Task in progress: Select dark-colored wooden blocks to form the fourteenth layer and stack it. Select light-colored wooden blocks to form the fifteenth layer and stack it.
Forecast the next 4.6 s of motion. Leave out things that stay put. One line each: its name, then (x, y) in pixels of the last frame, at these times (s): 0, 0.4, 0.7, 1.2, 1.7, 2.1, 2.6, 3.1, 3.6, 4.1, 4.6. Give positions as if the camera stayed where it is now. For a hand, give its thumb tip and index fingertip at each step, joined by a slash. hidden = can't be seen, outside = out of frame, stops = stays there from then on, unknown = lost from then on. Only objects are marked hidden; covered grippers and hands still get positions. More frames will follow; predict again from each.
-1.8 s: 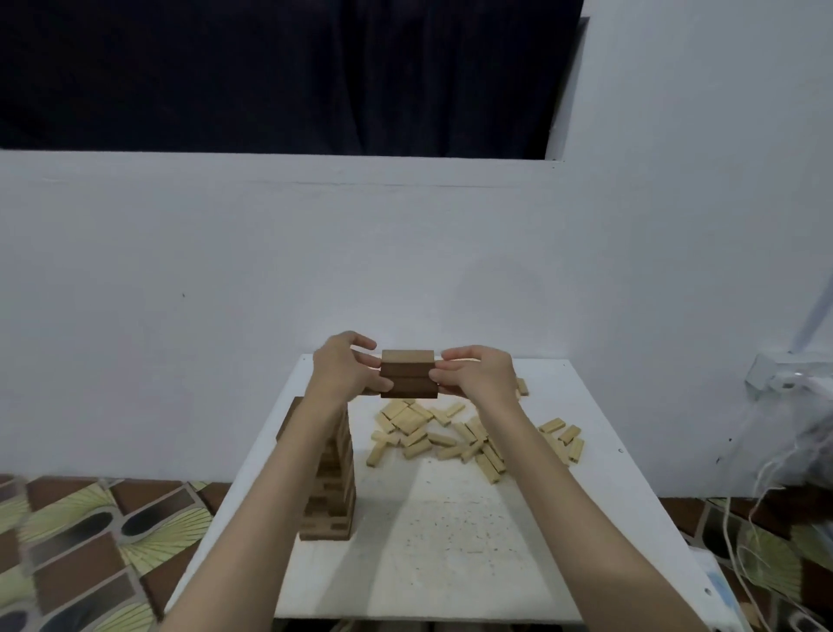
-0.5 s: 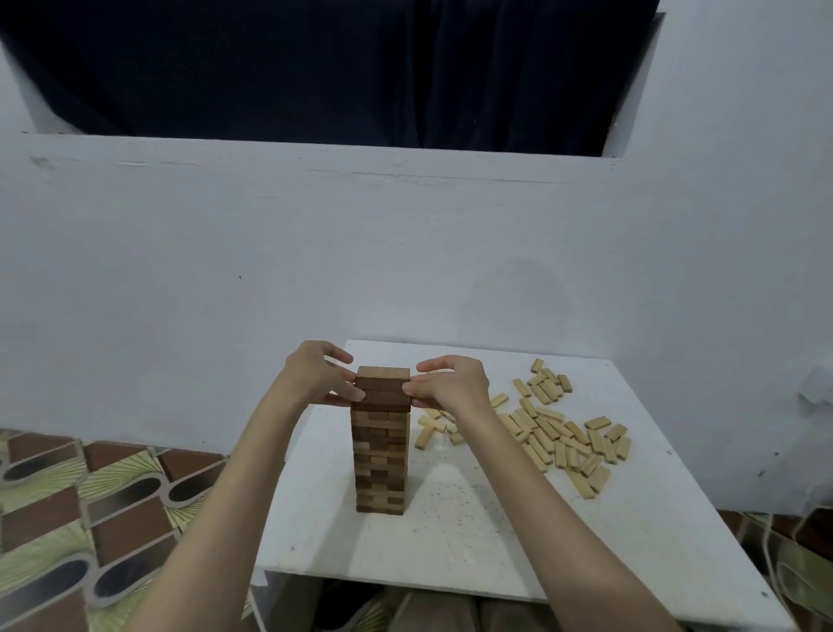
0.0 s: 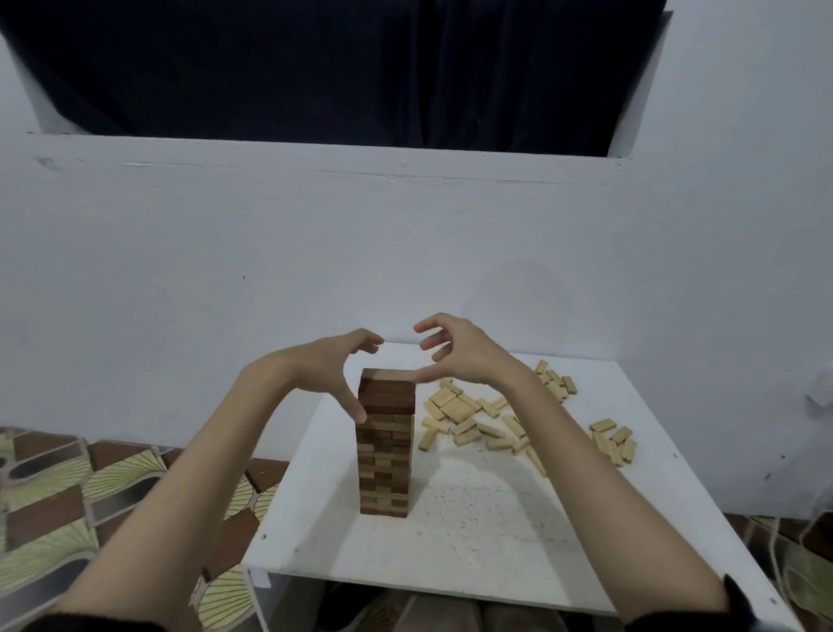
left hand: (371, 419)/(384, 344) (369, 433)/(386, 348) (368, 428)/(389, 352) (391, 347)/(375, 320) (335, 341)/(368, 347) (339, 342)/(380, 351) (326, 347)/(369, 350) (334, 351)/(390, 361) (325, 334)/(374, 344) (472, 340)/(474, 324) (486, 466)/(485, 449)
right hand: (405, 378)/(413, 331) (390, 437)/(395, 336) (390, 432)/(395, 337) (391, 384)/(420, 325) (438, 349)/(430, 341) (422, 347)/(415, 343) (443, 352)/(427, 342) (426, 347)/(409, 348) (467, 352)/(442, 343) (515, 382)/(512, 372) (558, 508)/(553, 489)

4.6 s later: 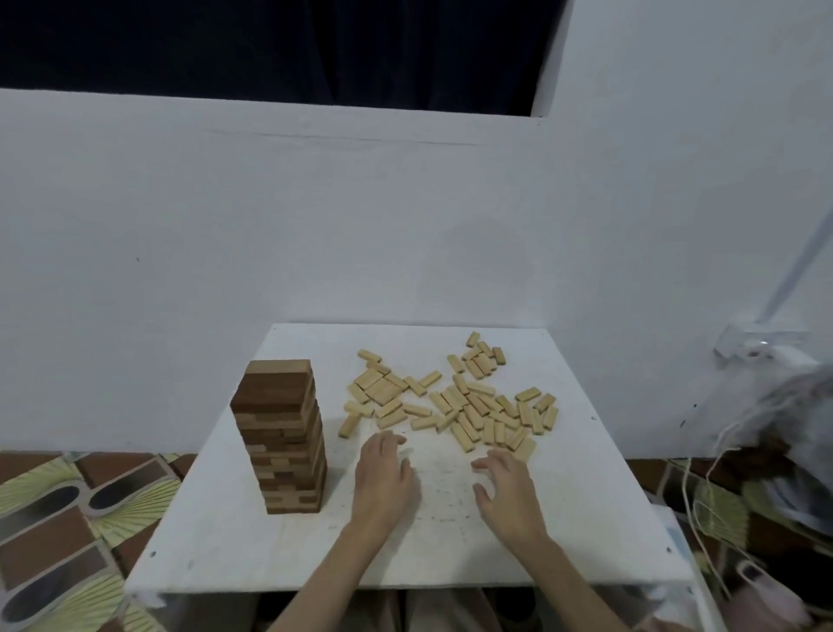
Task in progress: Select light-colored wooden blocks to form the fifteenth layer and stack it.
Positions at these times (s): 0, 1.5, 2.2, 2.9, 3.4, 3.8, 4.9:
light wooden block: hidden (431, 460) (430, 465) (422, 466) (423, 467) (458, 479) (497, 492)
light wooden block: hidden (451, 461) (443, 464) (436, 467) (436, 467) (470, 480) (509, 493)
light wooden block: hidden hidden (500, 459) (448, 465) (447, 466) (483, 479) (522, 491)
left hand: (403, 450)/(403, 432) (446, 476)/(433, 433) (453, 484)/(442, 441) (436, 488)/(426, 438) (439, 487)/(427, 438) (479, 503)/(461, 446) (515, 513)/(493, 451)
right hand: (477, 484)/(473, 465) (448, 461)/(454, 454) (504, 467)/(503, 445) (459, 478)/(454, 432) (439, 486)/(442, 427) (473, 502)/(469, 435) (511, 516)/(509, 444)

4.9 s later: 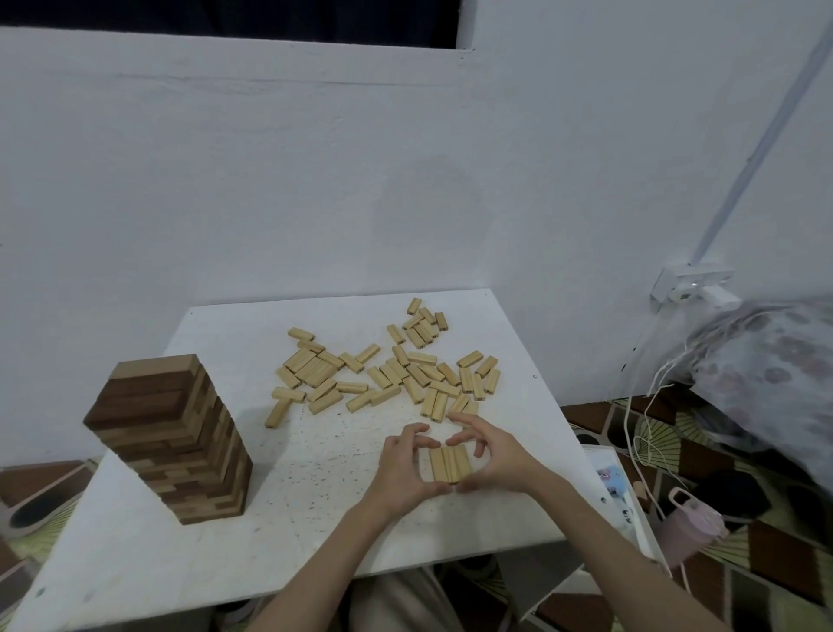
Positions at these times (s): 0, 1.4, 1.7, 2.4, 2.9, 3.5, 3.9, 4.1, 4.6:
row of three light wooden blocks: (440, 407) (441, 403) (439, 405) (426, 414) (419, 416) (414, 417) stops
left hand: (455, 485)/(431, 424) (435, 424)/(441, 417) (439, 423)/(438, 412) (415, 431)/(419, 399) (413, 433)/(387, 408) (411, 434)/(391, 410) (405, 429)/(390, 408) stops
right hand: (451, 489)/(448, 415) (470, 411)/(460, 395) (459, 408)/(450, 405) (447, 422)/(438, 394) (438, 420)/(433, 391) (432, 422)/(430, 395) stops

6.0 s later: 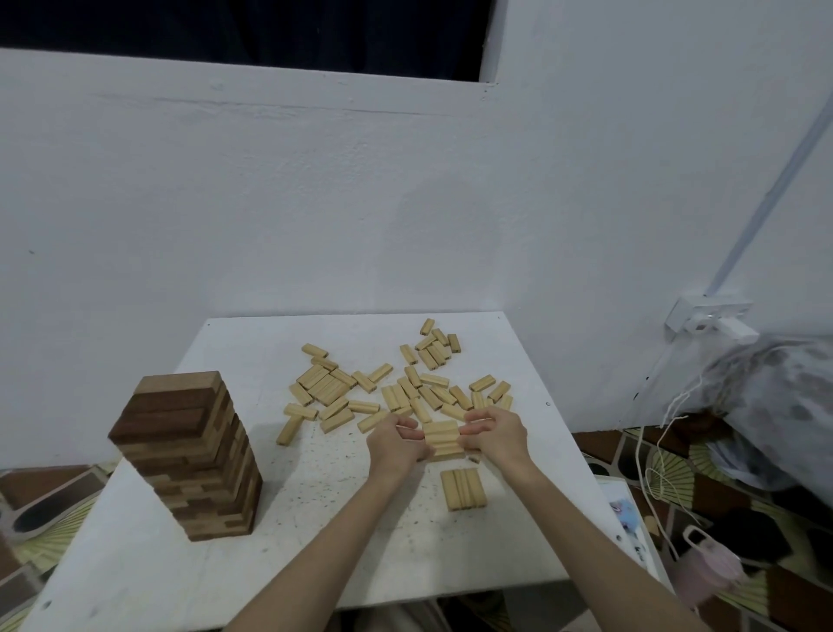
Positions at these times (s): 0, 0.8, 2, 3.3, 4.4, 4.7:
row of three light wooden blocks: (444, 440) (460, 479) (463, 483) stops
left hand: (434, 453)/(418, 430) (453, 499)/(435, 470) (458, 502)/(440, 473) (446, 449)/(443, 463) (428, 413)/(419, 431) (433, 416)/(425, 433)
right hand: (461, 445)/(466, 423) (478, 488)/(485, 463) (481, 490)/(487, 466) (480, 439)/(489, 453) (482, 408)/(490, 427) (476, 405)/(489, 420)

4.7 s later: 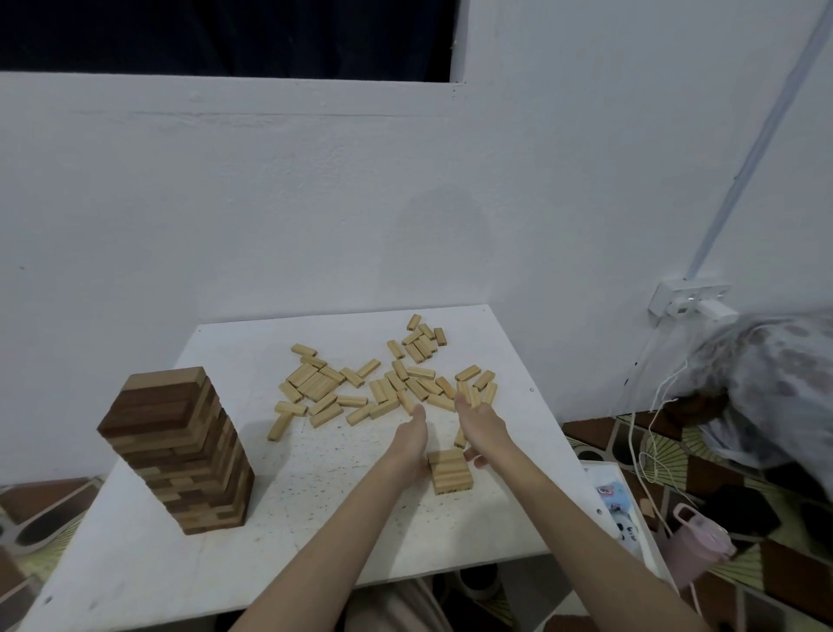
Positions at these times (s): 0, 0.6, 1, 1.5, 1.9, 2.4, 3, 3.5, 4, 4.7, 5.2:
light wooden block: (361, 413) (361, 413) (361, 413) (361, 413) (361, 413) (360, 417) (360, 421) (356, 442) (358, 442) (365, 448) (371, 445)
light wooden block: (459, 439) (459, 439) (459, 439) (459, 439) (459, 439) (461, 430) (406, 419) (380, 446) stops
light wooden block: (384, 408) (384, 408) (384, 408) (384, 408) (384, 408) (384, 408) (384, 408) (381, 409) (391, 419) (400, 444) (396, 445)
left hand: (416, 404)/(411, 422) (454, 509)/(428, 428) (450, 501)/(431, 419) (447, 496)/(432, 419) (457, 474)/(422, 400) (372, 417)/(373, 409) (355, 423)/(352, 414) (369, 461)/(342, 417) (361, 458)/(357, 418) (373, 466)/(363, 429) (382, 462)/(367, 415)
right hand: (457, 392)/(473, 406) (461, 505)/(440, 416) (460, 492)/(438, 415) (458, 491)/(437, 415) (467, 470)/(454, 388) (457, 417)/(474, 412) (406, 426)/(407, 399) (387, 409)/(383, 388) (408, 412)/(388, 405) (408, 435)/(404, 414) (401, 445)/(398, 409)

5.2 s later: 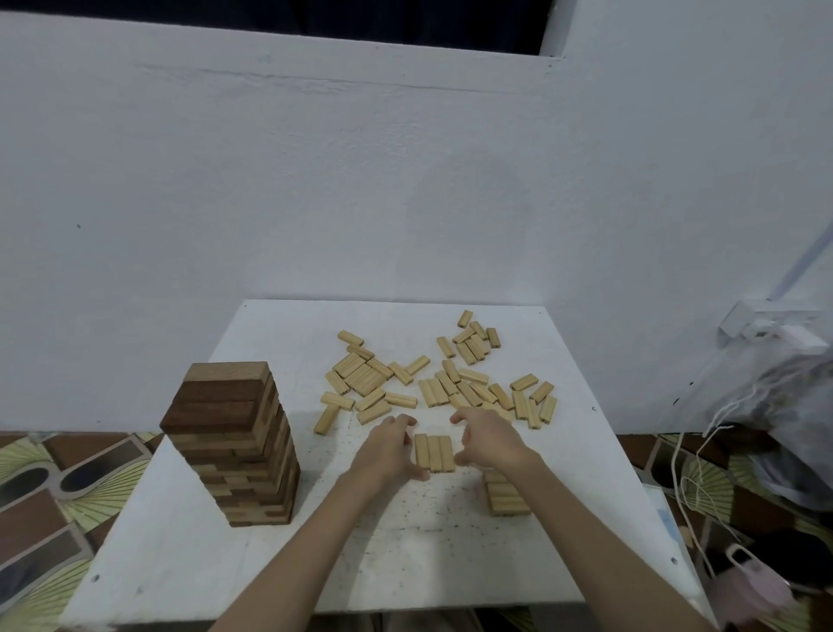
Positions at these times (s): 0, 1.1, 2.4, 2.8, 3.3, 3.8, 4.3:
light wooden block: (422, 452) (422, 452) (471, 449) (498, 478) (496, 483) stops
light wooden block: (435, 453) (435, 453) (484, 448) (510, 477) (507, 482) stops
light wooden block: (446, 453) (447, 453) (497, 447) (521, 475) (520, 480) stops
left hand: (433, 473)/(417, 418) (437, 475)/(424, 423) (488, 470)/(473, 422) (520, 500)/(498, 449) (524, 510)/(496, 457) (523, 513)/(495, 457) (510, 517)/(491, 455)
right hand: (454, 456)/(451, 415) (438, 475)/(434, 425) (486, 471)/(475, 424) (514, 496)/(502, 452) (512, 502)/(500, 456) (513, 504)/(500, 456) (506, 512)/(496, 451)

